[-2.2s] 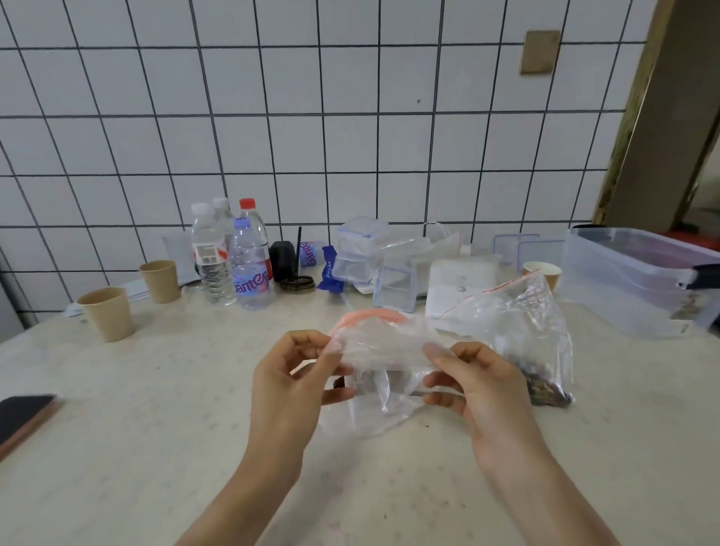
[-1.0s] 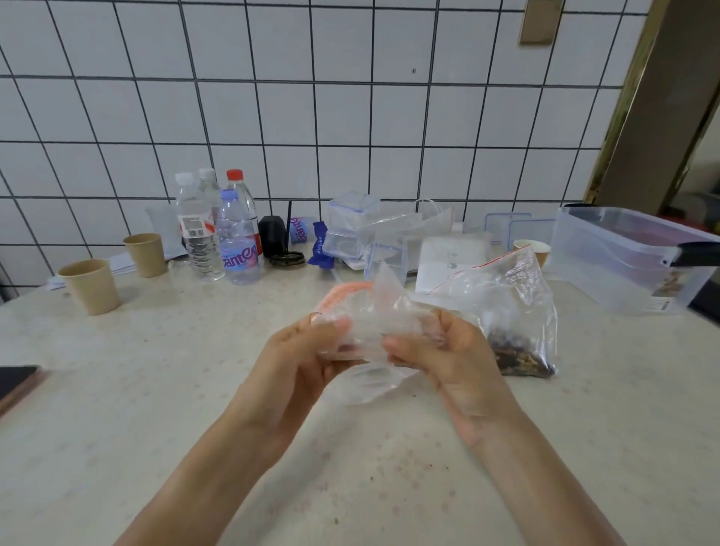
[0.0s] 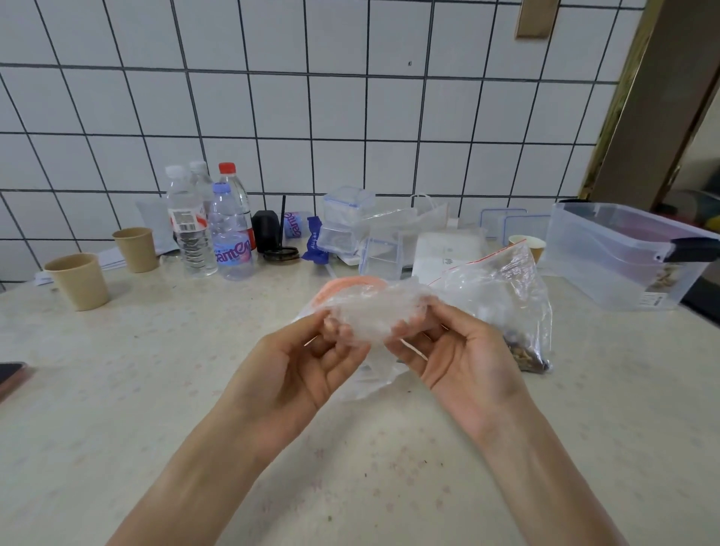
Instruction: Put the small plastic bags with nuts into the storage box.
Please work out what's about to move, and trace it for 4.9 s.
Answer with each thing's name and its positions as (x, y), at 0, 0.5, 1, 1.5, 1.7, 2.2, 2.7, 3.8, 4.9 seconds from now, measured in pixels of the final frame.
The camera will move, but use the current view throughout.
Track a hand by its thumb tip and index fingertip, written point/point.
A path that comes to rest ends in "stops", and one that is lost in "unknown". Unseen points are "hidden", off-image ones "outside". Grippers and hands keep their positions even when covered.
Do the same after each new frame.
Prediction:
small clear zip bag: (377, 313) (369, 328) (367, 336) (374, 364) (360, 371) (365, 401) (366, 418) (373, 426) (373, 426)
metal spoon: hidden hidden hidden hidden hidden (377, 355) (377, 355) (393, 348) (383, 343)
left hand: (334, 312)/(350, 308) (328, 323)/(354, 322) (332, 327)/(320, 319) (339, 335)/(356, 340) (325, 343)/(347, 341) (371, 420)/(350, 384) (372, 453)/(345, 411) (335, 327)/(293, 303) (322, 306)/(336, 308)
right hand: (426, 302)/(414, 311) (391, 334)/(387, 323) (413, 329)/(430, 334) (400, 341)/(395, 315) (373, 367)/(351, 363) (399, 392)/(371, 399) (386, 439)/(378, 411) (415, 358)/(412, 367) (407, 337)/(389, 337)

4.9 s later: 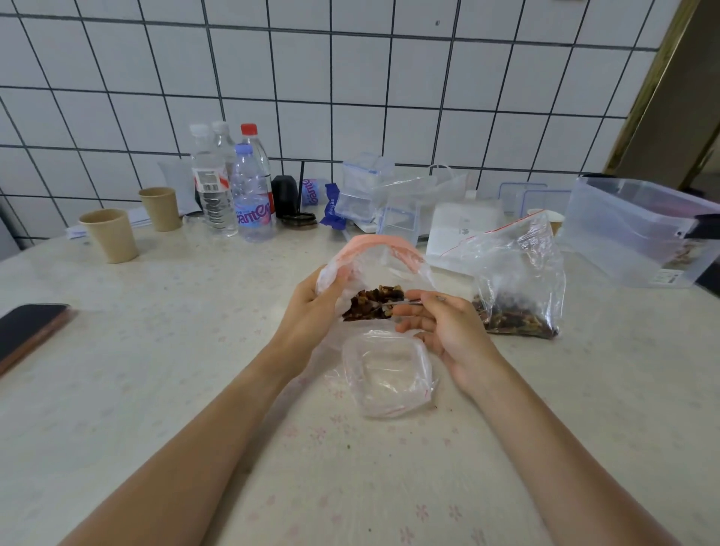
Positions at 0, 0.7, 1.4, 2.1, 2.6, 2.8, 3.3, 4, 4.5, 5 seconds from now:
small clear zip bag: (388, 375) (388, 375) (393, 370) (410, 376) (403, 368) (403, 368) (403, 368) (403, 368) (403, 368) (414, 393)
white plastic nut bag with orange rim: (374, 288) (371, 289) (370, 292) (370, 292) (370, 292) (369, 293) (364, 297) (357, 292) (369, 297) (369, 297)
metal spoon: (399, 303) (412, 297) (453, 353) (473, 350) (437, 291) (415, 289) (399, 297) (408, 289) (455, 308) (471, 369)
left hand: (344, 263)/(356, 267) (366, 289)/(338, 242) (390, 346)/(369, 331) (389, 342)/(384, 347) (343, 268)/(311, 248) (353, 267)/(346, 266) (349, 261)/(364, 260) (355, 272)/(327, 235) (373, 290)/(374, 280) (402, 359)/(390, 336)
right hand: (423, 297)/(405, 297) (445, 294)/(427, 294) (515, 339)/(489, 346) (522, 340)/(492, 348) (471, 279)/(450, 288) (437, 274)/(420, 287) (420, 288)/(404, 292) (445, 285)/(428, 286) (513, 300)/(488, 303) (526, 355)/(499, 364)

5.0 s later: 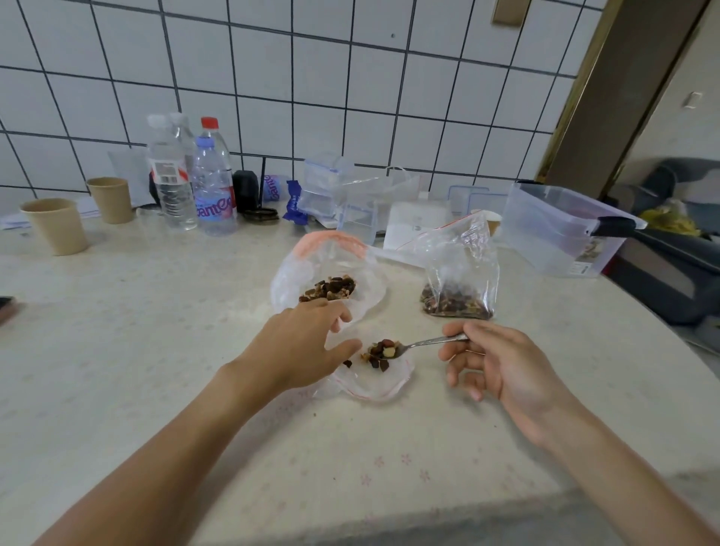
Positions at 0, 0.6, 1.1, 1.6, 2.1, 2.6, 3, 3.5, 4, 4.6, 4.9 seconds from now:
metal spoon: (421, 343) (425, 351) (401, 297) (363, 281) (368, 290) (367, 289) (370, 276) (400, 280) (422, 344) (403, 345) (406, 298)
left hand: (362, 338)/(351, 319) (361, 321)/(359, 326) (344, 272)/(335, 279) (312, 276)/(297, 280) (308, 272)/(320, 281) (296, 266)/(312, 262) (315, 268)/(290, 240) (323, 252)/(317, 237) (373, 317)/(339, 347) (359, 319)/(353, 332) (349, 275)/(344, 288)
right hand: (465, 329)/(443, 338) (453, 348)/(437, 360) (450, 292)/(431, 293) (378, 273)/(363, 279) (392, 276)/(378, 286) (392, 281)/(376, 285) (400, 269)/(384, 272) (444, 270)/(424, 275) (467, 322)/(444, 335) (435, 337)/(411, 347) (449, 285)/(428, 295)

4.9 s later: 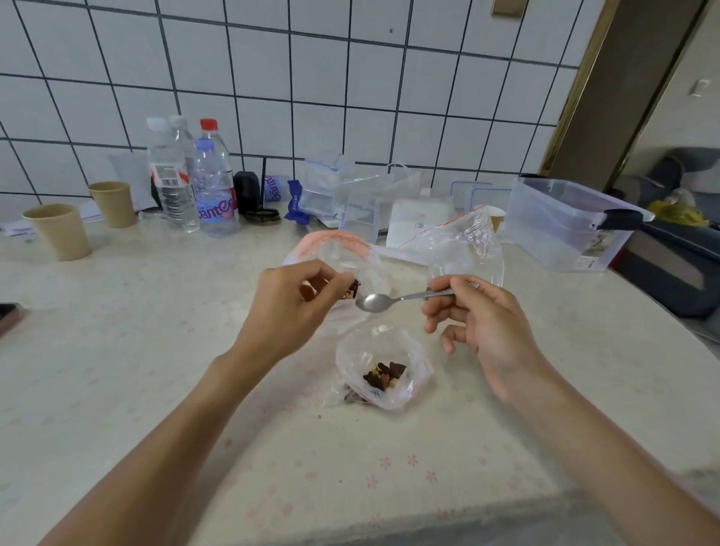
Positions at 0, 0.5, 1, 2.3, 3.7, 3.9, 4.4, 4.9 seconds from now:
metal spoon: (409, 297) (368, 271) (365, 285) (416, 283) (428, 305) (404, 283) (369, 271) (366, 281)
left hand: (350, 274)/(346, 288) (311, 259)/(299, 257) (314, 264)/(327, 265) (328, 255)/(323, 242) (352, 270)/(341, 276) (327, 244)/(297, 225) (316, 255)/(317, 249) (310, 256)/(316, 251)
right hand: (453, 283)/(431, 293) (379, 260)/(367, 274) (392, 275)/(379, 281) (462, 271)/(441, 276) (480, 291)/(459, 300) (449, 273)/(428, 279) (387, 266)/(373, 268) (392, 266)/(376, 275)

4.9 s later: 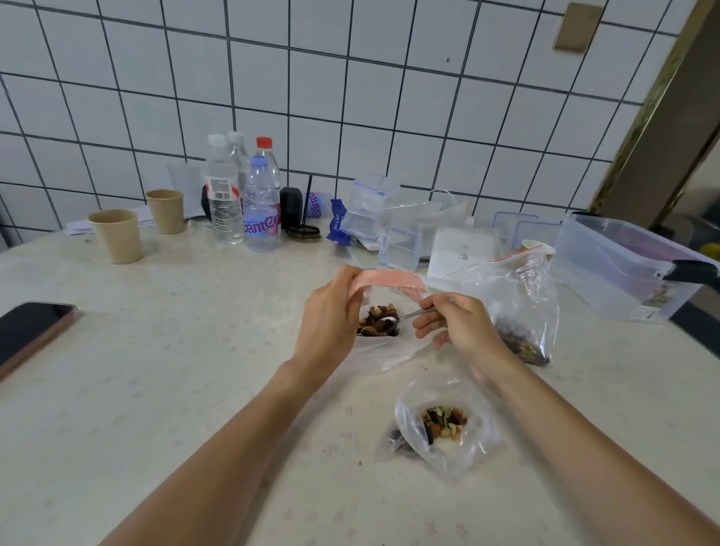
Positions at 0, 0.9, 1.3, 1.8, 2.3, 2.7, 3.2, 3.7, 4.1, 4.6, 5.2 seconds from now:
small clear zip bag: (443, 423) (443, 423) (443, 423) (443, 423) (422, 412) (417, 406) (434, 418) stops
metal spoon: (411, 314) (419, 312) (469, 316) (506, 374) (481, 412) (475, 384) (456, 326) (416, 328) (411, 330) (396, 327) (399, 324)
left hand: (358, 285)/(364, 280) (371, 280)/(352, 261) (373, 270)/(364, 251) (419, 372)/(402, 394) (393, 365)/(391, 383) (387, 358)/(386, 371) (358, 292)/(324, 307) (352, 320)/(337, 330) (352, 330)/(349, 327) (351, 327)/(357, 311) (345, 315)/(355, 300)
right hand: (439, 302)/(422, 309) (456, 306)/(438, 309) (522, 309)/(497, 311) (572, 363)/(542, 369) (521, 397)/(496, 407) (521, 373)/(495, 382) (511, 319)/(485, 324) (447, 298)/(429, 318) (431, 309)/(415, 327) (422, 315)/(408, 322) (432, 310)/(419, 317)

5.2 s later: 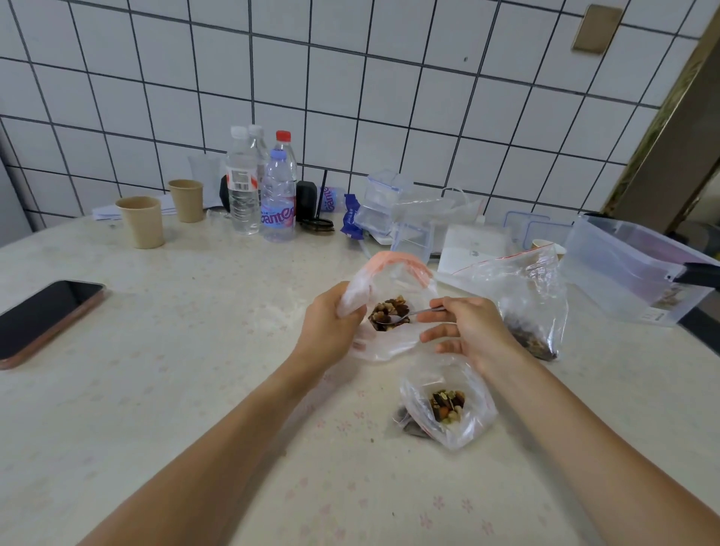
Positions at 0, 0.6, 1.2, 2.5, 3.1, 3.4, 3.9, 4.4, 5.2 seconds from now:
metal spoon: (411, 314) (402, 304) (416, 301) (503, 403) (486, 348) (440, 313) (416, 310) (399, 321) (404, 313)
left hand: (359, 303)/(370, 289) (358, 300)/(371, 291) (355, 291)/(334, 277) (426, 349)/(423, 361) (411, 313)/(407, 322) (355, 268)/(335, 261) (361, 322)/(343, 314) (363, 338)/(355, 307) (372, 336)/(359, 297)
right hand: (443, 302)/(430, 308) (421, 299)/(411, 301) (451, 297)/(431, 299) (539, 424)/(519, 419) (548, 329)/(528, 343) (489, 296)/(468, 308) (436, 285)/(423, 304) (426, 303)/(413, 317) (419, 302)/(408, 311)

